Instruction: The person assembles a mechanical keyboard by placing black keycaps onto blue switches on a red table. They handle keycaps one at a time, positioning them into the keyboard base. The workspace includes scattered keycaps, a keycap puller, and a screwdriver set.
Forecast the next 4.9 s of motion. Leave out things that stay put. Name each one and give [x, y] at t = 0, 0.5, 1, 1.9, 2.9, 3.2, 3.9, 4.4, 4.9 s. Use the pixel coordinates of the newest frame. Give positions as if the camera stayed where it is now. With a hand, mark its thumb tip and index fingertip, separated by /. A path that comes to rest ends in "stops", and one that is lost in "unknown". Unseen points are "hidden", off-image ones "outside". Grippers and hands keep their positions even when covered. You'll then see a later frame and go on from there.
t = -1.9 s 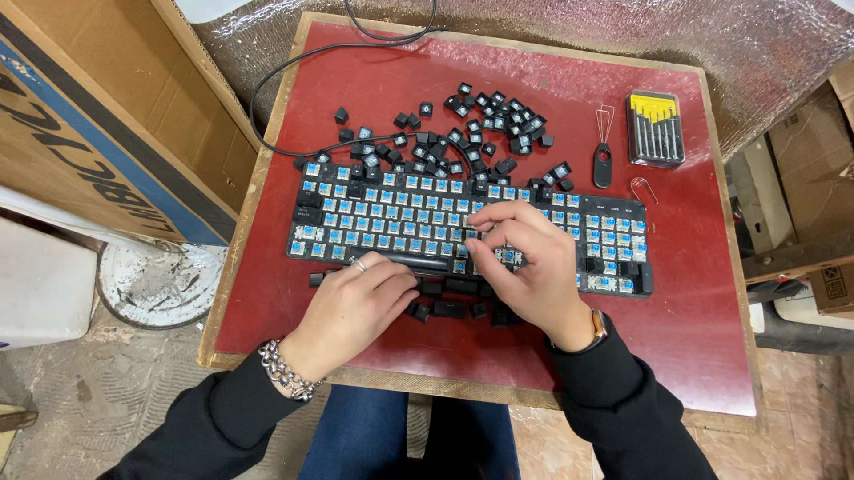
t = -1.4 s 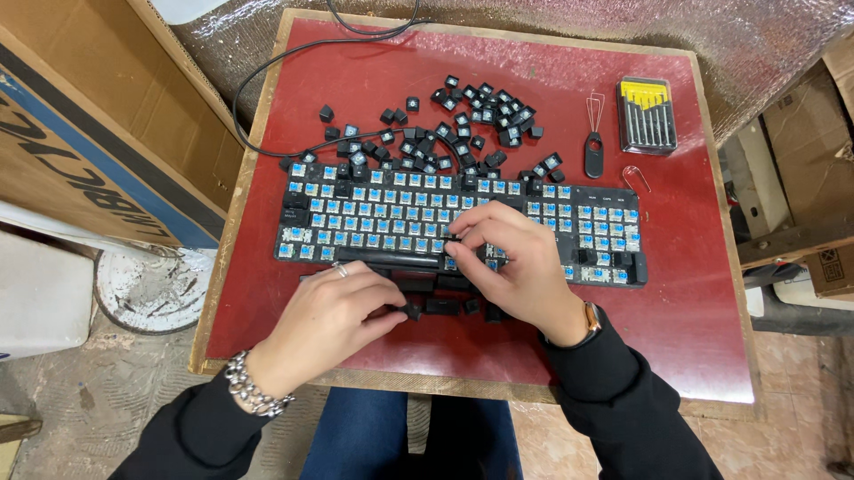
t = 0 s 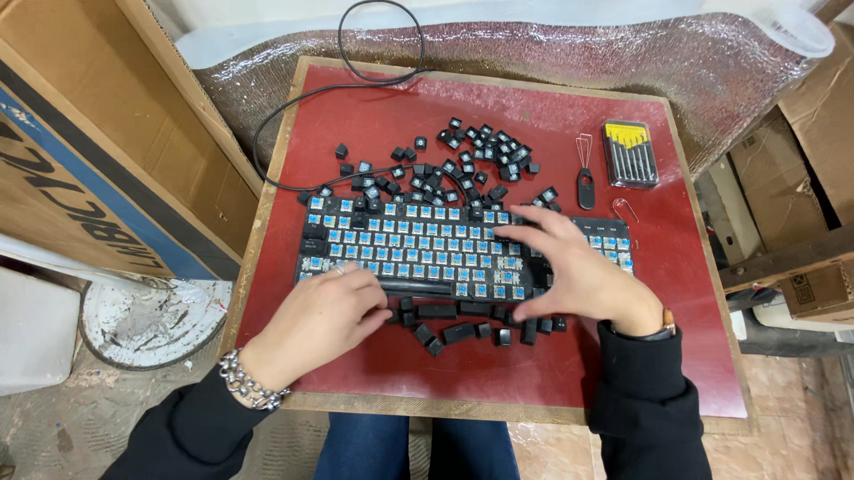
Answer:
small black keycap: hidden hidden hidden hidden hidden [511, 175] [525, 189] [525, 195] [510, 202]
left hand: [382, 317]/[380, 312] [349, 280]/[353, 253] [430, 358]/[438, 272] [394, 188]/[363, 131] [321, 145]/[306, 129] [323, 147]/[308, 134] stops
right hand: [510, 300]/[501, 229] [518, 301]/[500, 228] [456, 363]/[451, 279] [533, 179]/[536, 146] [530, 179]/[514, 164] [522, 180]/[504, 165] [529, 200]/[519, 179] [527, 211]/[518, 183] [512, 219]/[505, 192]

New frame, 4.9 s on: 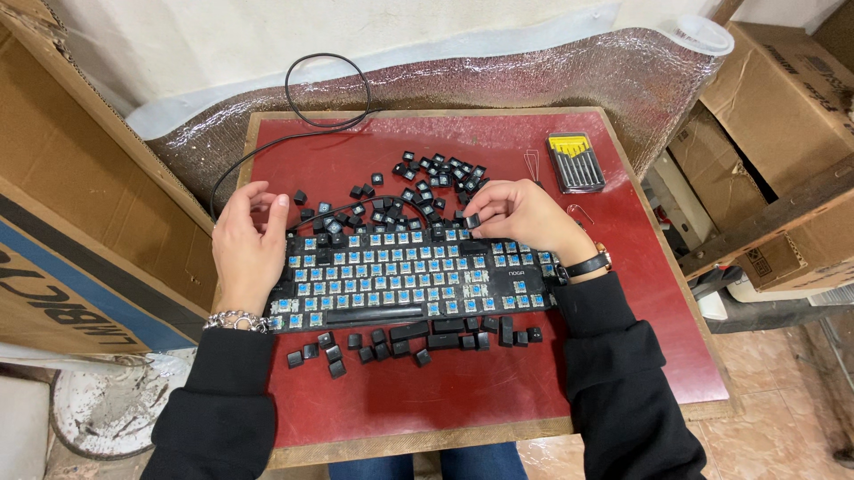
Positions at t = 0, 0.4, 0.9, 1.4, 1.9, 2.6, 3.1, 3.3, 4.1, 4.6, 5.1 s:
small black keycap: [471, 221] [396, 251] [382, 256] [390, 262] [384, 259] [383, 268] [385, 269] [387, 274] [397, 331] hidden hidden
left hand: [282, 198]/[266, 187] [379, 258]/[381, 238] [372, 261]/[378, 242] [383, 283]/[384, 243] [380, 272]/[384, 246] [375, 269]/[387, 251] [376, 266]/[386, 252] [372, 271]/[381, 242] [344, 236]/[344, 216] [299, 212]/[301, 201] [292, 210]/[292, 203]
right hand: [476, 237]/[465, 213] [401, 261]/[392, 241] [389, 268]/[374, 243] [390, 270]/[386, 254] [393, 266]/[387, 257] [390, 270]/[382, 263] [389, 272]/[379, 261] [389, 273]/[380, 266] [404, 338]/[400, 321] [416, 323]/[425, 302] [474, 193]/[472, 180]

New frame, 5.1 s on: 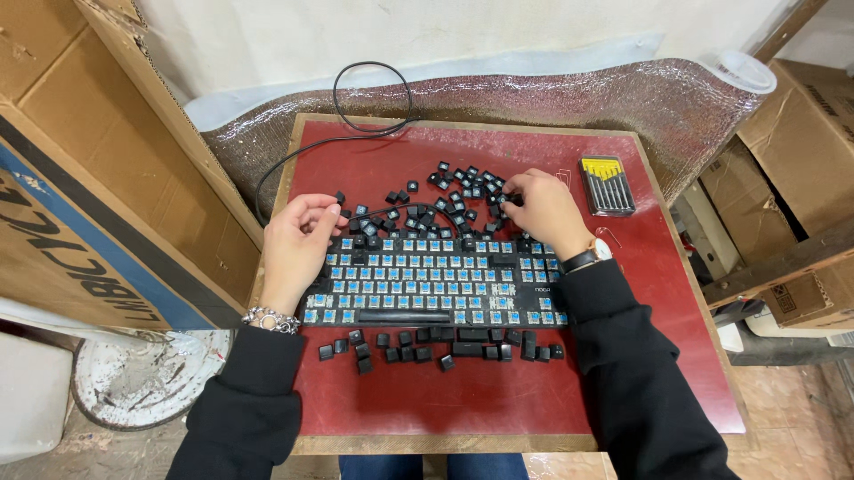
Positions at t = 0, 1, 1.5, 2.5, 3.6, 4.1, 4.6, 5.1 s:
long black keycap: hidden [475, 190] [475, 211] [411, 276] [503, 348] [477, 347] stops
left hand: [335, 209]/[336, 202] [343, 214]/[342, 206] [345, 215]/[346, 207] [404, 277]/[409, 252] [319, 197]/[324, 197] [301, 191]/[307, 191] stops
right hand: [506, 206]/[505, 193] [476, 201]/[457, 175] [480, 221]/[471, 203] [419, 278]/[404, 268] [486, 355]/[486, 343] [481, 218]/[477, 213] [479, 235]/[463, 225] [475, 235]/[468, 227]

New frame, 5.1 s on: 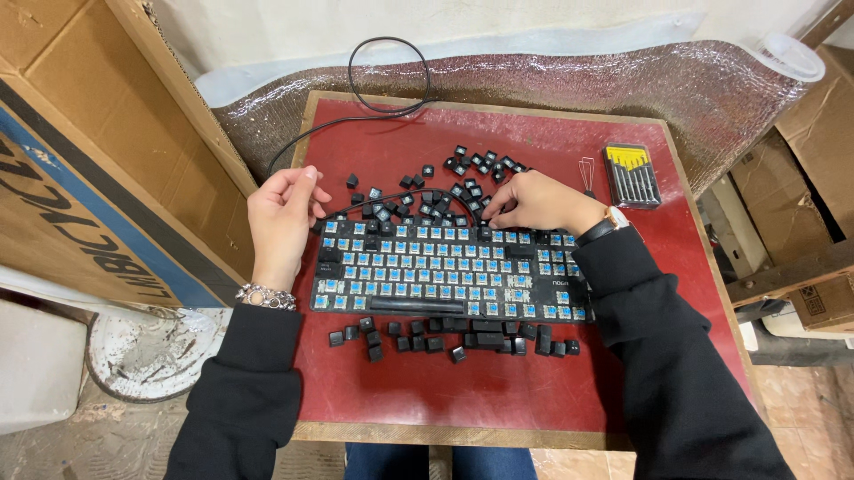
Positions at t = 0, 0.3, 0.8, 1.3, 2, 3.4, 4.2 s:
small black keycap: hidden hidden [511, 210] [513, 212] [477, 215] [441, 356] [448, 345]
left hand: [311, 170]/[322, 176] [308, 170]/[321, 175] [301, 168]/[317, 173] [301, 169]/[315, 173] [338, 185]/[348, 186] [388, 214]/[393, 210] [363, 197]/[360, 193]
right hand: [492, 223]/[484, 215] [492, 223]/[483, 218] [514, 220]/[500, 214] [512, 224]/[501, 219] [480, 215]/[469, 207] [445, 361]/[448, 362] [442, 347]/[446, 344]

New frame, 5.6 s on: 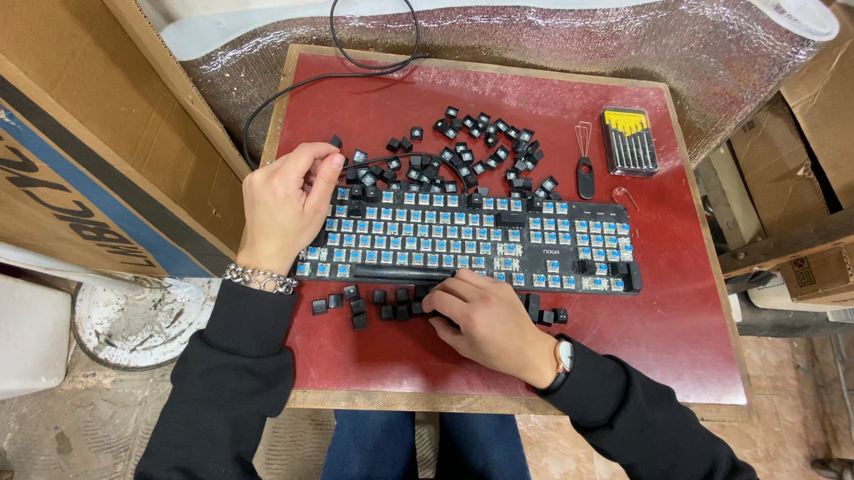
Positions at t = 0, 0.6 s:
left hand: [336, 154]/[337, 157] [311, 145]/[313, 150]
right hand: [431, 315]/[429, 309] [495, 194]/[490, 187]

